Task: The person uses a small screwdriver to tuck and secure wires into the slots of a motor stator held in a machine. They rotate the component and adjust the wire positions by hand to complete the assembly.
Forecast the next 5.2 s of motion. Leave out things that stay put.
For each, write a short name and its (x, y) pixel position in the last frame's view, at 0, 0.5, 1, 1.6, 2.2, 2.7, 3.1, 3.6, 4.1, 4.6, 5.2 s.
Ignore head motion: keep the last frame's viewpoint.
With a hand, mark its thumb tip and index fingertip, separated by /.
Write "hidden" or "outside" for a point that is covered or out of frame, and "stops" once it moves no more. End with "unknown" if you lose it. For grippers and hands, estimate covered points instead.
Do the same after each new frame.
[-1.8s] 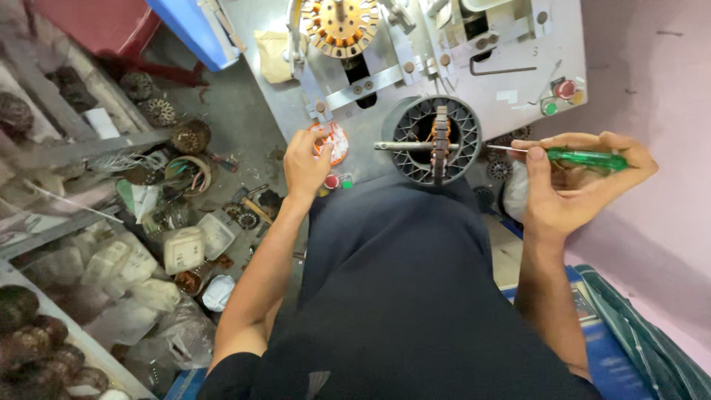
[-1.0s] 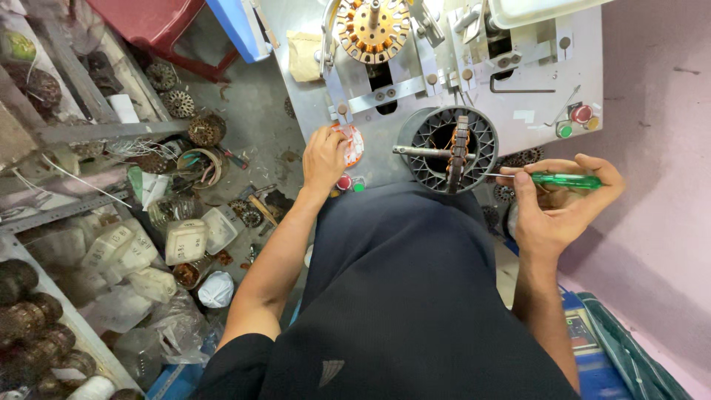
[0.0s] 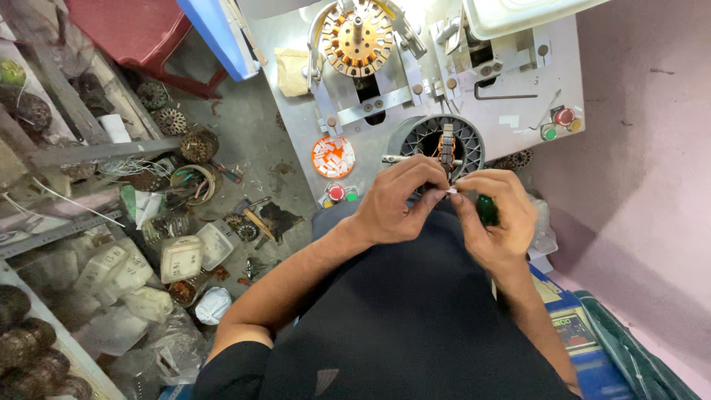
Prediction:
green-handled screwdriver: (485, 208) (488, 210) (482, 206) (481, 194) (487, 175) (492, 160) (492, 157) (525, 163) (515, 199) (514, 191) (526, 180)
copper-wound stator with shaft: (447, 153) (447, 153) (447, 153) (446, 162) (445, 162) (445, 166) (448, 167) (453, 161) (455, 161) (451, 167) (452, 166)
small white insulation strip: (451, 191) (454, 195) (454, 187) (460, 163) (457, 159) hidden hidden hidden hidden hidden hidden
left hand: (440, 192)/(441, 183) (447, 199)/(448, 188) (445, 187)/(447, 180) (444, 166)/(461, 137) (438, 160)/(457, 141) (437, 167)/(455, 138) (438, 169)/(454, 142) (450, 202)/(463, 118) (451, 179)/(477, 132) (445, 173)/(465, 148) (445, 166)/(469, 144)
right hand: (456, 192)/(466, 186) (458, 200)/(465, 192) (457, 188)/(465, 183) (461, 171)/(470, 166) (456, 171)/(461, 163) (460, 169)/(461, 157) (458, 173)/(464, 163) (517, 158)/(542, 127) (486, 189)/(552, 194) (487, 184)/(532, 202) (501, 171)/(553, 175)

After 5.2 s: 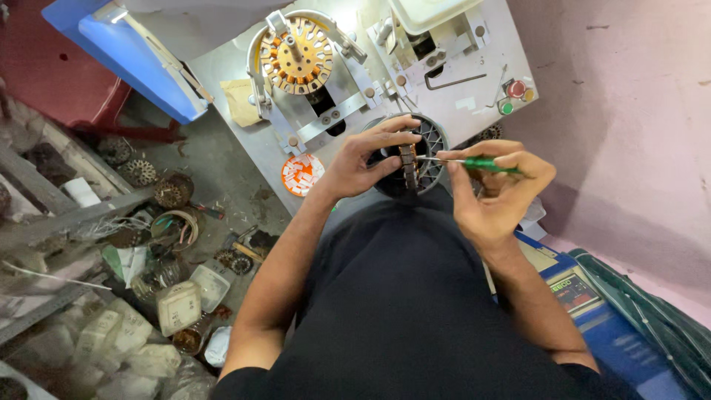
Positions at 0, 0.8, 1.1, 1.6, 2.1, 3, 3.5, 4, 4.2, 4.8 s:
green-handled screwdriver: (473, 163) (491, 157) (443, 127) (460, 142) (469, 149) (441, 179) (424, 197) (440, 206) (440, 200) (438, 195)
small white insulation strip: hidden hidden hidden hidden hidden (349, 190) (377, 193) (410, 196) (411, 180) (412, 171)
left hand: (400, 164)/(416, 138) (389, 164)/(408, 136) (390, 162)/(402, 130) (321, 164)/(315, 162) (300, 164)/(287, 163) (341, 195)/(336, 188) (387, 198)/(386, 188) (404, 197)/(400, 188) (405, 183)/(403, 174) (399, 177)/(409, 150)
right hand: (450, 159)/(496, 153) (445, 150)/(446, 148) (411, 154)/(413, 141) (433, 139)/(440, 108) (441, 148)/(456, 114) (384, 201)/(380, 183) (403, 191)/(403, 186) (412, 197)/(418, 188) (417, 183)/(422, 176) (417, 177)/(420, 172)

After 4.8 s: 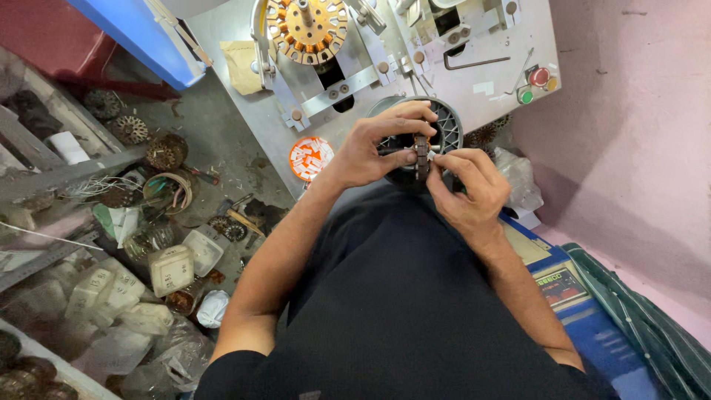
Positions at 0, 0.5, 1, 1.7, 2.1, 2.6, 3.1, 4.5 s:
green-handled screwdriver: (457, 183) (451, 168) (466, 143) (469, 144) (465, 145) (472, 130) (499, 149) (493, 138)
left hand: (415, 160)/(430, 132) (414, 154)/(429, 130) (414, 160)/(429, 128) (407, 162)/(426, 129) (411, 165)/(427, 133) (414, 160)/(421, 119) (439, 193)/(442, 115) (419, 154)/(437, 130)
right hand: (435, 162)/(440, 157) (433, 161)/(436, 150) (437, 158)/(438, 147) (435, 159)/(440, 147) (437, 161)/(438, 147) (453, 145)/(459, 105) (482, 149)/(533, 121) (464, 141)/(515, 119)

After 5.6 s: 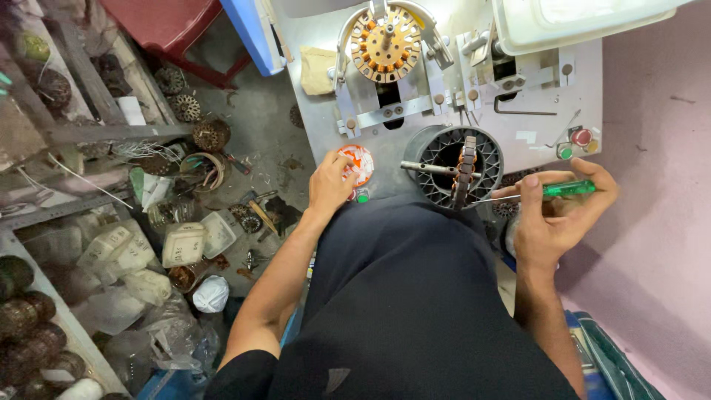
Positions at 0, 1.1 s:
green-handled screwdriver: (550, 191) (542, 204)
right hand: (532, 176)/(574, 171) (533, 186)/(556, 175)

